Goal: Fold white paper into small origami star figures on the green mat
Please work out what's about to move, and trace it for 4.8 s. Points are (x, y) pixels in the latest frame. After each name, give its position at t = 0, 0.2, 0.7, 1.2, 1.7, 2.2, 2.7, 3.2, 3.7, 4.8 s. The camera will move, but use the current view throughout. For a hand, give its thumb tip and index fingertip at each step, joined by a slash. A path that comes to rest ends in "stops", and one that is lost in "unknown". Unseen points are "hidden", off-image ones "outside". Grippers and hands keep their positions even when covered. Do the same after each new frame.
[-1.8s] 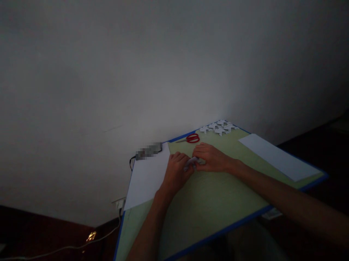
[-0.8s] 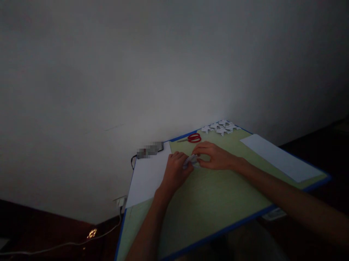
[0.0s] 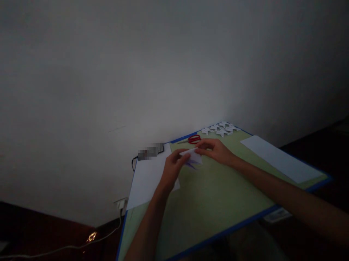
folded white origami paper: (192, 157) (188, 150) (187, 148) (185, 148) (186, 151) (187, 152) (186, 150) (186, 151) (188, 154) (186, 152)
left hand: (189, 155)/(189, 153) (175, 148)/(179, 146) (186, 153)/(184, 151) (189, 152)/(184, 150) (188, 151)/(182, 151) (193, 154)/(187, 151) (192, 155)/(185, 151) (192, 156)/(185, 151) (194, 158)/(188, 152) (190, 154)/(184, 150)
right hand: (195, 152)/(196, 150) (196, 147)/(198, 145) (194, 153)/(199, 153) (193, 155)/(197, 157) (193, 157)/(198, 158) (195, 153)/(191, 142) (194, 152)/(192, 144) (195, 152)/(193, 145) (193, 153)/(194, 152) (194, 155)/(190, 152)

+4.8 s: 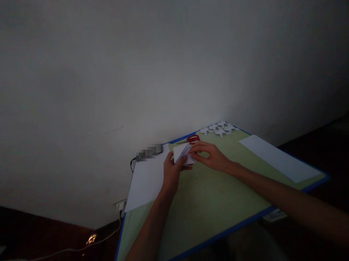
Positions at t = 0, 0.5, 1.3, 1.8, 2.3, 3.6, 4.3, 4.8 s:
folded white origami paper: (183, 153) (182, 152) (179, 152) (182, 150) (183, 154) (190, 162) stops
left hand: (187, 155)/(182, 151) (187, 153)/(180, 149) (185, 154)/(171, 148) (179, 152)/(173, 146) (185, 154)/(175, 144) (189, 156)/(187, 157) stops
right hand: (192, 156)/(188, 154) (192, 156)/(186, 153) (189, 157)/(192, 157) (190, 154)/(194, 154) (192, 154)/(195, 151) (192, 157)/(191, 154) stops

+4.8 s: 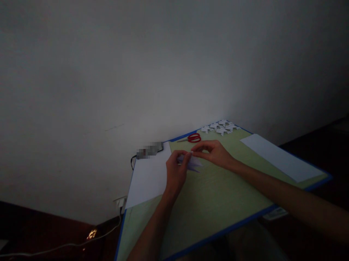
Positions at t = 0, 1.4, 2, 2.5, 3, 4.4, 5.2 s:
left hand: (191, 153)/(189, 155) (193, 155)/(190, 152) (193, 155)/(188, 152) (194, 156)/(193, 158) (193, 156)/(193, 158) (197, 161)/(194, 159) (192, 160)/(194, 159)
right hand: (192, 155)/(191, 152) (195, 152)/(197, 150) (195, 153)/(197, 150) (196, 151)/(199, 148) (195, 152)/(198, 149) stops

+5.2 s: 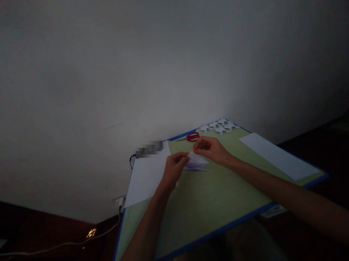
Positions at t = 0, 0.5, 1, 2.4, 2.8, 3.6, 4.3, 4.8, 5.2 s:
right hand: (193, 152)/(196, 149) (193, 152)/(195, 150) (193, 152)/(195, 151) (193, 153)/(195, 150) (192, 154)/(194, 152) (192, 154)/(192, 154) (189, 162)/(195, 164) stops

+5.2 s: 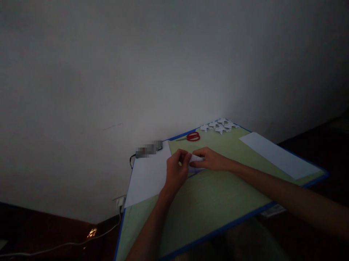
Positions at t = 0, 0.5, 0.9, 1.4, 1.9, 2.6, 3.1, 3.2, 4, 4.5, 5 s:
left hand: (190, 155)/(189, 158) (190, 155)/(189, 158) (185, 152)/(185, 156) (186, 152)/(185, 156) (187, 153)/(186, 157) (187, 152)/(186, 156) (187, 151)/(186, 154) (188, 152)/(186, 155) (189, 154)/(189, 151) (189, 155)/(191, 151) (194, 156)/(193, 154)
right hand: (189, 165)/(195, 165) (191, 164)/(196, 164) (190, 157)/(192, 160) (192, 155)/(192, 159) (194, 154)/(194, 159) (192, 154)/(193, 160) (191, 153)/(189, 152) (190, 155)/(189, 153) (192, 151)/(192, 149) (191, 150)/(193, 151) (191, 150)/(194, 152)

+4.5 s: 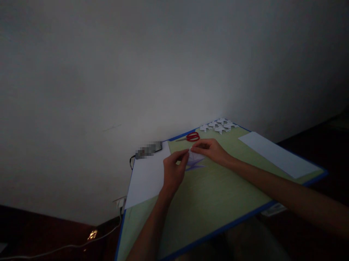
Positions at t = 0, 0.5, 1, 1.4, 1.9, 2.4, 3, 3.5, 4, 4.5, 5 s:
left hand: (189, 155)/(190, 151) (193, 156)/(192, 154) (193, 158)/(192, 156) (188, 158)/(192, 157) (191, 159)/(192, 158) (193, 161)/(192, 158) (194, 161)/(192, 156) (197, 161)/(191, 157) (193, 156)/(190, 154) (188, 154)/(184, 150) (183, 152)/(181, 148)
right hand: (191, 150)/(192, 151) (191, 149)/(193, 152) (190, 150)/(192, 152) (190, 151)/(192, 153) (190, 151)/(192, 153) (190, 151)/(192, 153) (190, 150)/(192, 153) (189, 153)/(191, 155) (190, 150)/(192, 152) (191, 151)/(186, 144) (192, 164)/(184, 149)

